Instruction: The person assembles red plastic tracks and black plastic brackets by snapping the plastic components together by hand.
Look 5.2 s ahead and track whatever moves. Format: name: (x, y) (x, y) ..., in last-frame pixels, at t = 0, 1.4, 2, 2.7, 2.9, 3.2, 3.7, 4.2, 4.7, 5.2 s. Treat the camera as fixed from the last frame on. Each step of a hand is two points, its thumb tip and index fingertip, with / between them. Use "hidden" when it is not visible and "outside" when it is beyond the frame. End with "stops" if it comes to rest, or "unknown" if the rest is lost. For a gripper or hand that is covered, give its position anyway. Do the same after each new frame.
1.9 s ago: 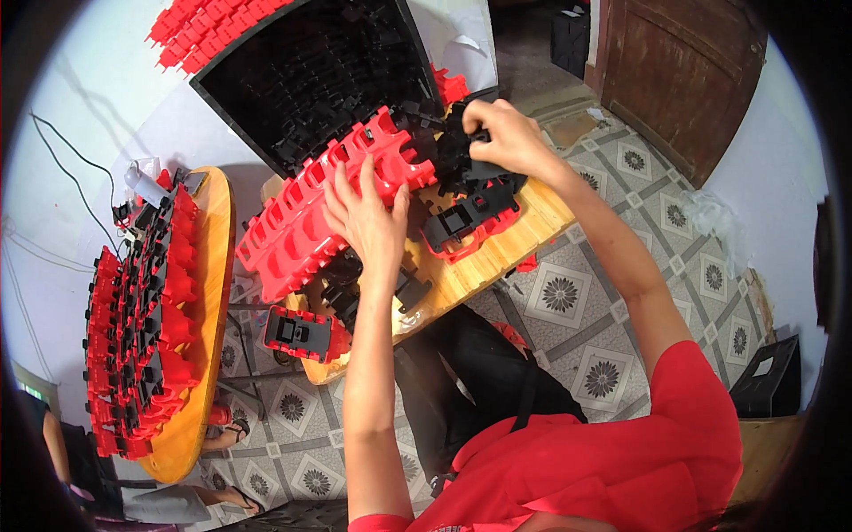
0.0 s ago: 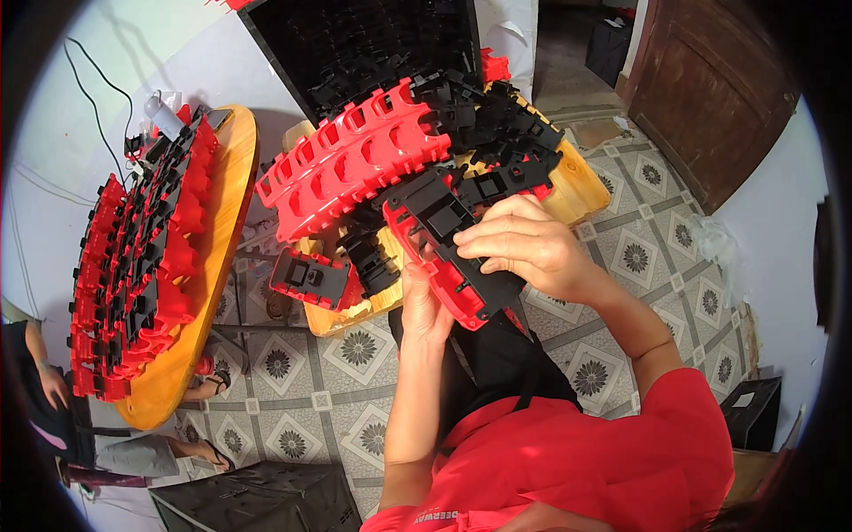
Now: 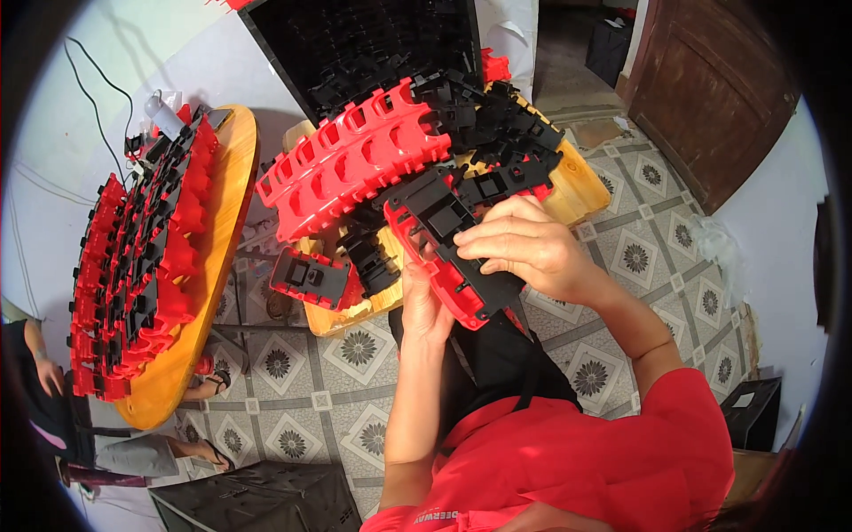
red plastic shell: (437, 266) (397, 341) (342, 391) (349, 407) (422, 351) (588, 176) (583, 170) (577, 158) stops
black plastic bracket: (455, 239) (397, 340) (337, 393) (348, 411) (424, 357) (600, 172) (592, 165) (580, 150) stops
left hand: (406, 264)/(422, 230) (415, 357)/(342, 324) (357, 395)/(299, 387) (363, 405)/(315, 414) (438, 400)/(332, 390) (433, 363)/(374, 337) (419, 357)/(393, 336) (426, 359)/(402, 340) (436, 388)/(429, 374) (426, 402)/(421, 376)
right hand: (488, 272)/(470, 252) (461, 354)/(410, 290) (373, 386)/(328, 344) (412, 429)/(361, 375) (466, 380)/(466, 319) (590, 210)/(620, 183) (571, 197)/(609, 176) (560, 195)/(601, 159) (480, 323)/(480, 316) (482, 356)/(477, 350)

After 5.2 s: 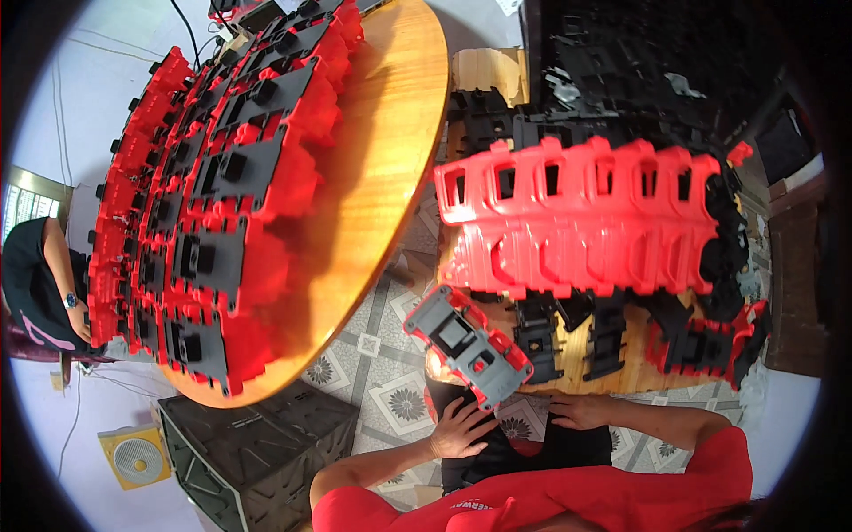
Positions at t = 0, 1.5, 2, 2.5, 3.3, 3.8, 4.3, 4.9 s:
three red and black assemblies: (237, 170) (237, 170) (237, 170) (335, 247) (300, 307) (236, 502) outside outside
left hand: (485, 443)/(494, 420) (332, 466)/(316, 448) (282, 442)/(280, 420) (234, 320)/(251, 353) (204, 415)/(212, 406) outside outside outside
right hand: (554, 427)/(552, 415) (480, 378)/(478, 367) (417, 288)/(420, 255) (275, 186)/(352, 153) (250, 294)/(301, 219) (180, 523)/(168, 487) outside outside

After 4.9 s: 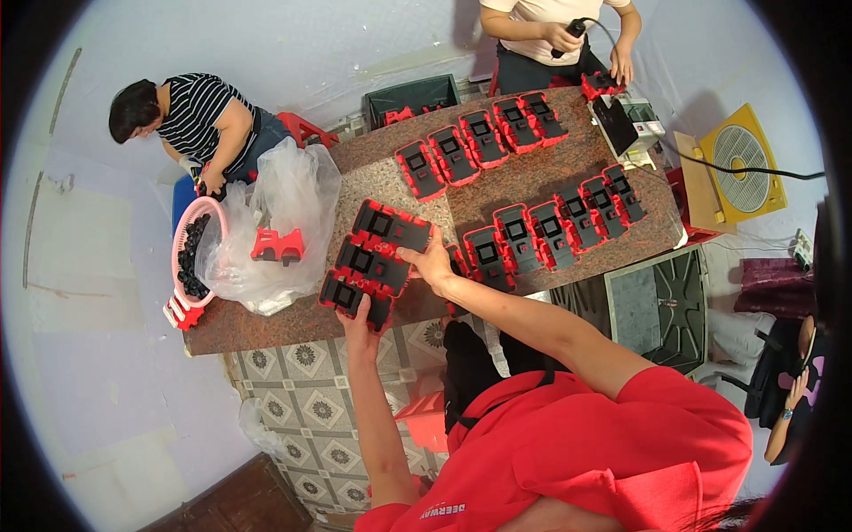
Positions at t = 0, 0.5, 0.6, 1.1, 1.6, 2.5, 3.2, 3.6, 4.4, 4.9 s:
three red and black assemblies: (374, 263) (371, 224) (369, 222) (372, 208) (380, 203) (397, 149) stops
row of five red and black assemblies: (483, 138) (483, 138) (483, 138) (483, 138) (489, 135) (508, 111) stops
row of six red and black assemblies: (564, 226) (564, 226) (564, 226) (564, 226) (564, 226) (564, 226) (564, 226) (560, 229) (539, 173) (538, 169)
left hand: (367, 296)/(344, 293) (357, 249)/(339, 242) (357, 244)/(338, 234) (365, 226)/(330, 217) (413, 224)/(383, 197) (423, 175)/(402, 144) (524, 270)/(520, 217) (553, 274)/(550, 231) (518, 218)/(520, 180) (451, 305)/(406, 291)
right hand: (398, 250)/(422, 227) (396, 221)/(422, 211) (395, 219)/(421, 210) (433, 187)/(473, 174) (482, 139)/(516, 120) (503, 120)/(534, 108) (602, 214)/(648, 205) (589, 232)/(630, 202) (570, 181)/(606, 172) (484, 314)/(483, 303)

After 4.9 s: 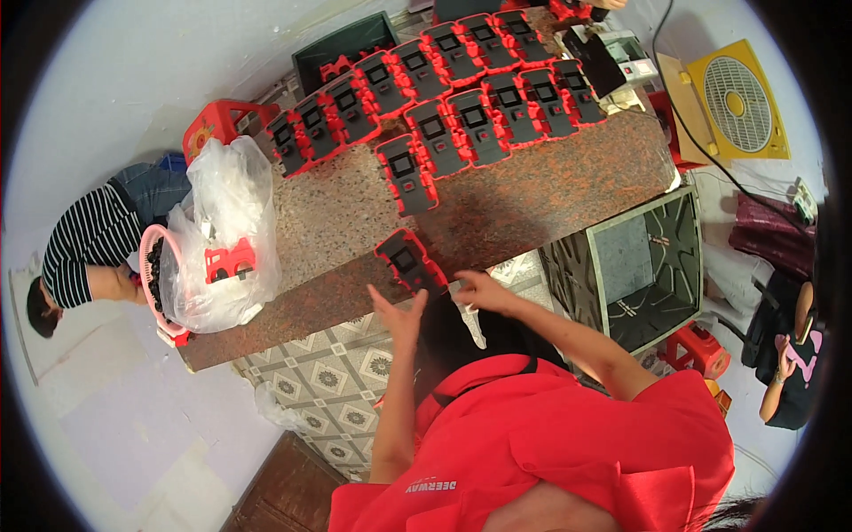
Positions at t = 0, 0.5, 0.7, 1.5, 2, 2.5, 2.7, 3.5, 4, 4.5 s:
red and black assembly: (411, 263) (365, 189) (367, 178) hidden hidden hidden hidden (365, 181) stops
three red and black assemblies: hidden hidden hidden (625, 462) (625, 462) (617, 465) (620, 457) (376, 280) (482, 257) (577, 184)
left hand: (423, 286)/(373, 277) (385, 207)/(354, 198) (383, 194)/(356, 188) (498, 302)/(490, 273) (613, 453)/(627, 422) (613, 456)/(636, 430) (611, 448)/(638, 420) (354, 309)/(319, 275) (447, 281)/(413, 238) (547, 213)/(505, 173)
right hand: (461, 289)/(459, 273) (421, 198)/(434, 192) (420, 196)/(434, 190) (532, 396)/(532, 391) (606, 483)/(592, 478) (605, 476)/(598, 477) (604, 472)/(599, 473) (413, 284)/(441, 268) (512, 270)/(539, 263) (604, 194)/(617, 190)

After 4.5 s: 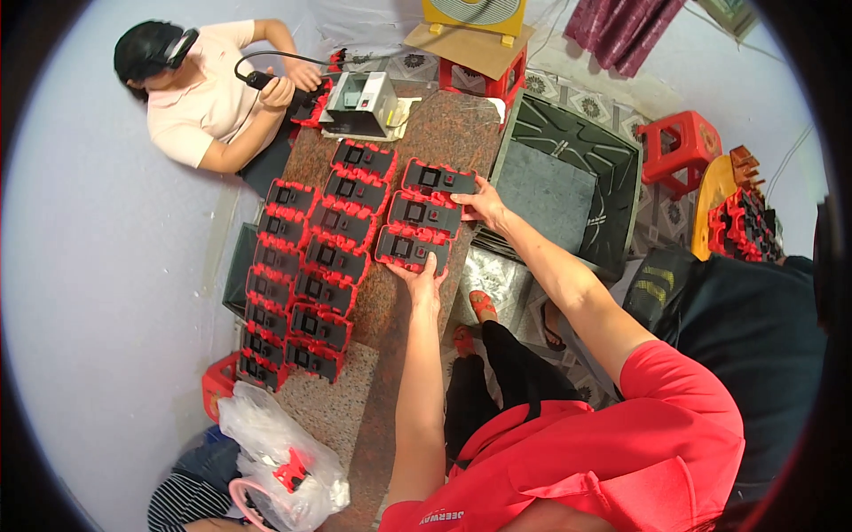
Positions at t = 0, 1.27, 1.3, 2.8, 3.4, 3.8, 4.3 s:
three red and black assemblies: (742, 352) (742, 352) (742, 352) (739, 363) (693, 330) (450, 352) (388, 322)
left hand: (432, 255)/(386, 262) (494, 305)/(487, 285) (495, 306)/(489, 286) (728, 374)/(724, 343) (659, 372)/(638, 336) (468, 396)/(416, 384) (402, 359)/(371, 351)
right hand: (449, 194)/(462, 175) (546, 348)/(546, 346) (547, 349)/(547, 347) (740, 373)/(741, 374) (702, 340)/(715, 319) (475, 332)/(482, 287) (407, 309)/(436, 252)

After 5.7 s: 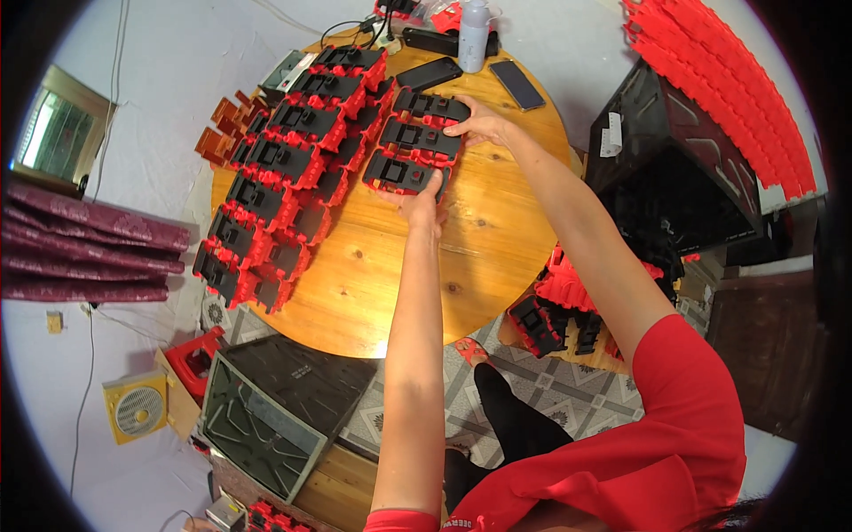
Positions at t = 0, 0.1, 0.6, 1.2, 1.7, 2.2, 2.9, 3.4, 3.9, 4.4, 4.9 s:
three red and black assemblies: (419, 140) (427, 142) (410, 265) outside outside outside outside outside hidden hidden hidden
red plastic chair: (505, 531) (505, 531) (505, 531) (505, 531) (505, 531) (505, 531) outside (520, 505) (501, 495) (461, 478) (473, 469)
left hand: (436, 172)/(379, 195) (449, 183)/(386, 194) (434, 320)/(371, 311) outside outside outside outside outside outside/(488, 526) (428, 509)/(403, 510) (440, 511)/(431, 509)
right hand: (442, 131)/(458, 97) (455, 142)/(465, 108) (453, 255)/(464, 206) outside outside outside (411, 497)/(393, 492) (484, 439)/(469, 434) (566, 407)/(557, 399) (548, 392)/(552, 372) (537, 354)/(547, 323)

